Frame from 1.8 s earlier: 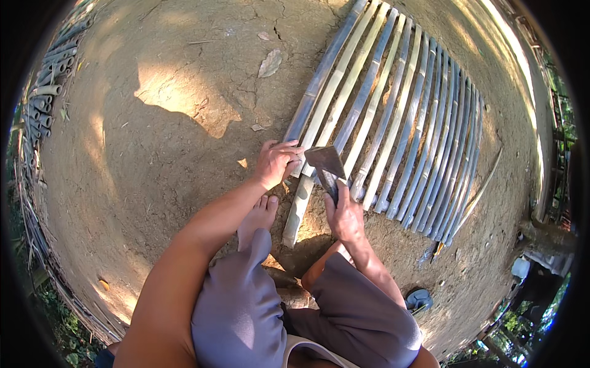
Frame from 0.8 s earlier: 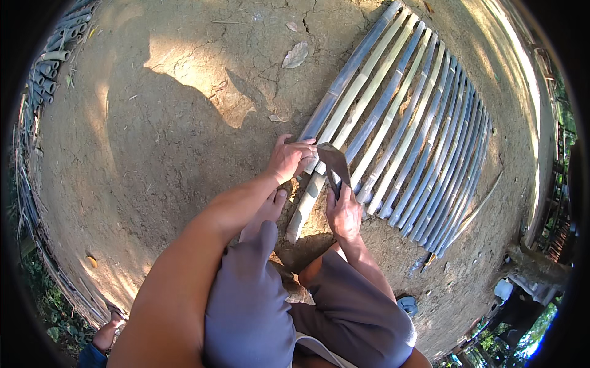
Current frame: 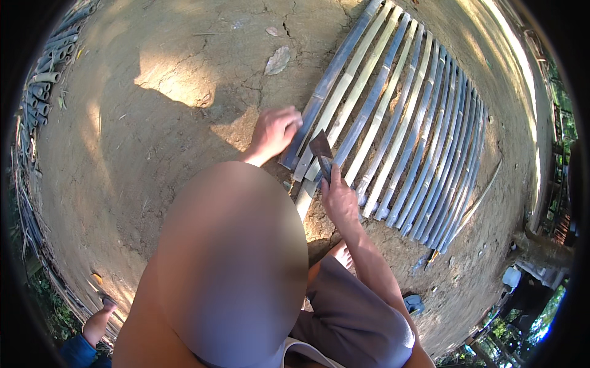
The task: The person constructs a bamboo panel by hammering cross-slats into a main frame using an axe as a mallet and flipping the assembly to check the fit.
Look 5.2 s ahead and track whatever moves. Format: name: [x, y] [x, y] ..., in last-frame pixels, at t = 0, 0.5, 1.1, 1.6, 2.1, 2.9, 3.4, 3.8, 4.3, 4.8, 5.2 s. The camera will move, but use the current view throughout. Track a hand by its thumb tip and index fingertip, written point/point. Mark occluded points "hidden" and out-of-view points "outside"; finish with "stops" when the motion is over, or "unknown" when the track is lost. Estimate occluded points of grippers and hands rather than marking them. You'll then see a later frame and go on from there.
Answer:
small axe: [325, 163] [320, 171] [320, 182] [329, 189] [344, 183] [397, 272] [392, 262] stops
slatted bamboo panel: [410, 131] [410, 131] [410, 131] [410, 131] [410, 131] [410, 131] [406, 137] [411, 142] [413, 148] [413, 153] [412, 157]
short pale split bamboo piece: [305, 199] [305, 199] [305, 199] [305, 199] [305, 199] [305, 199] [299, 205] [297, 209] [301, 213] stops
left hand: [300, 126]/[300, 123] [340, 116]/[347, 98] [344, 111]/[353, 96] [346, 115]/[355, 98] [346, 113]/[356, 98] [338, 113]/[348, 99] [338, 106]/[313, 76] [339, 100]/[311, 75] stops
right hand: [324, 183]/[335, 167] [320, 188]/[332, 170] [323, 202]/[329, 180] [327, 204]/[333, 185] [334, 199]/[349, 179] [390, 272]/[397, 274] [285, 217]/[309, 201] [282, 222]/[310, 203] [293, 216]/[289, 218] [286, 218]/[288, 222] [288, 221]/[285, 220]

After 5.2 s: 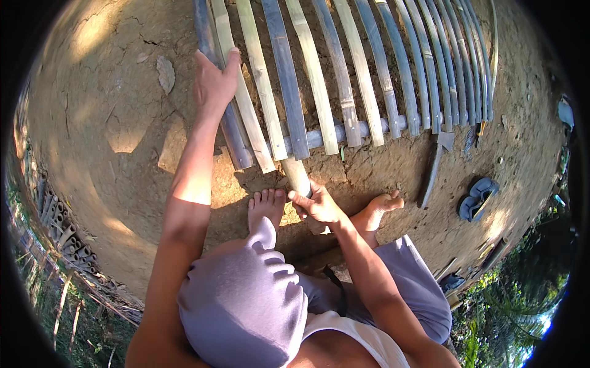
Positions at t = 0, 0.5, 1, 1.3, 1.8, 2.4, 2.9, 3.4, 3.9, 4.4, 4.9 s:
slatted bamboo panel: [361, 42] [365, 47] [379, 53] [373, 47] [354, 37] [341, 25] [356, 6] [357, 9] [362, 17] [369, 24] [367, 26]
short pale split bamboo piece: [300, 182] [299, 198] [305, 182] [305, 184] [299, 180] [299, 163] [300, 150] [296, 150] [295, 152] [291, 141] [292, 148]
left hand: [237, 52]/[197, 55] [234, 40]/[196, 47] [236, 39]/[196, 46] [247, 52]/[206, 56] [259, 58]/[219, 60] [244, 40]/[205, 44] [267, 14]/[226, 16] [270, 20]/[229, 23] [269, 22]/[229, 25] [268, 23]/[229, 25] [266, 29]/[225, 28]
right hand: [290, 194]/[291, 191] [289, 207]/[296, 218] [298, 195]/[308, 196] [302, 195]/[308, 192] [298, 188]/[306, 162] [296, 172]/[312, 145] [297, 164]/[312, 135] [295, 165]/[309, 136] [292, 167]/[307, 138] [286, 134]/[296, 120] [288, 135]/[294, 125]

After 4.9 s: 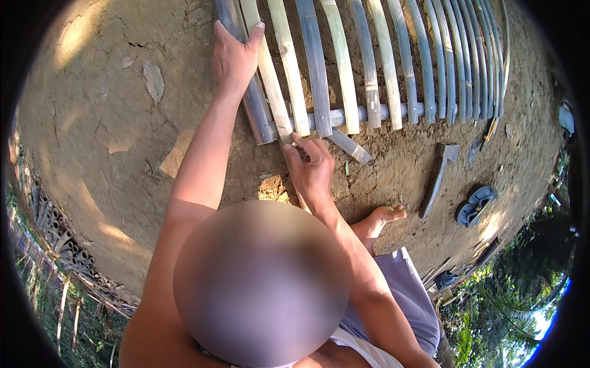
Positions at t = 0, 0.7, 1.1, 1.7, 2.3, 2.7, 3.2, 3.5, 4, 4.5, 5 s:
small axe: [440, 173] [440, 173] [441, 173] [308, 151] [343, 152] [307, 154] [341, 160] [304, 150] [298, 163] [442, 188] [476, 223]
slatted bamboo panel: [383, 33] outside outside outside outside outside outside outside outside outside outside
short pale split bamboo piece: [293, 162] [301, 170] [301, 170] [301, 170] [301, 170] [301, 170] [301, 170] [301, 170] [301, 170] [301, 170] [305, 185]
left hand: [264, 28]/[216, 26] [299, 11]/outside [305, 10]/outside [304, 7]/outside [298, 4]/outside [300, 7]/outside [298, 5]/outside [299, 2]/outside [297, 3]/outside [270, 52]/[239, 42] [261, 58]/[249, 69]
right hand: [288, 148]/[294, 138] [399, 158]/[414, 149] [431, 185]/[433, 182] [301, 176]/[317, 156] [319, 176]/[339, 156] [310, 178]/[327, 156] [332, 173]/[346, 160] [318, 168]/[333, 152] [310, 171]/[328, 151] [430, 176]/[430, 179] [299, 186]/[299, 176]

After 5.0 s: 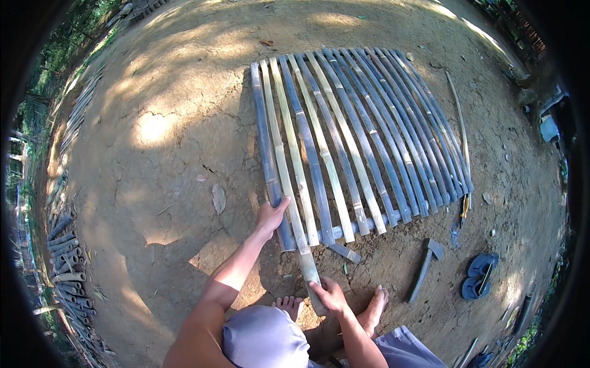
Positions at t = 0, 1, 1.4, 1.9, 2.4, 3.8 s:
slatted bamboo panel: [341, 136] [353, 145] [355, 142] [352, 136] [353, 113] [138, 200]
short pale split bamboo piece: [312, 281] [318, 266] [333, 273] stops
left hand: [283, 198]/[276, 207] [274, 190]/[271, 194] [266, 185]/[269, 191] [266, 196]/[273, 202] [265, 199]/[279, 204] [123, 249]/[135, 225]
right hand: [308, 285]/[309, 281] [324, 295]/[337, 282] [426, 219]/[405, 216] [434, 193]/[431, 189] [442, 182]/[441, 174] [201, 278]/[171, 264]

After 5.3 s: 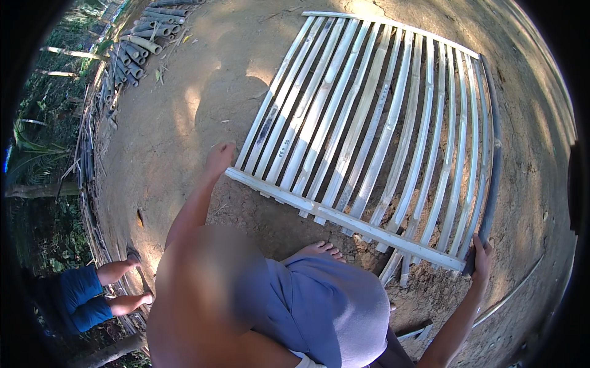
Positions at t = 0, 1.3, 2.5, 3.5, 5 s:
small axe: [415, 331] [415, 331] [415, 331] [420, 331] [386, 249]
slatted bamboo panel: [373, 124] [473, 153] [476, 166] [465, 200] [468, 200]
short pale split bamboo piece: [391, 269] [391, 269] [384, 254] [336, 265] [336, 265]
left hand: [235, 146]/[233, 155] [368, 100]/[362, 111] [407, 154]/[406, 160] [382, 231]/[383, 220] [378, 227]/[374, 223]
right hand: [474, 235]/[473, 243] [529, 274]/[525, 283] [366, 280]/[382, 275] [414, 328]/[414, 331] [383, 272]/[396, 249]

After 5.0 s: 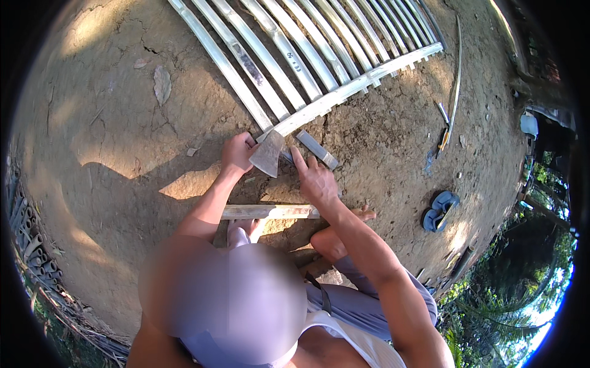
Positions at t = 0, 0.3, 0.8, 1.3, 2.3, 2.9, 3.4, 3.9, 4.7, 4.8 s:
small axe: [284, 156] [286, 156] [280, 161] [307, 143] [315, 152] [315, 149] [295, 152] [289, 157] [382, 162] [378, 161]
slatted bamboo panel: [313, 35] [310, 36] [310, 36] [311, 36] [311, 40] [307, 27] [290, 33] [285, 31] [296, 43] [288, 41]
left hand: [258, 147]/[250, 148] [256, 149]/[249, 150] [258, 145]/[246, 151] [262, 146]/[250, 147] [265, 144]/[253, 146] [256, 141]/[249, 145] [232, 151]/[224, 155] [233, 150]/[220, 149] [239, 153]/[232, 137] [238, 158]/[233, 138]
right hand: [305, 176]/[289, 148] [306, 177]/[293, 149] [296, 176]/[292, 150] [298, 164]/[306, 149] [307, 165]/[319, 153] [304, 164]/[311, 154] [286, 170]/[302, 150] [276, 167]/[289, 145] [357, 163]/[373, 155] [314, 197]/[321, 174]

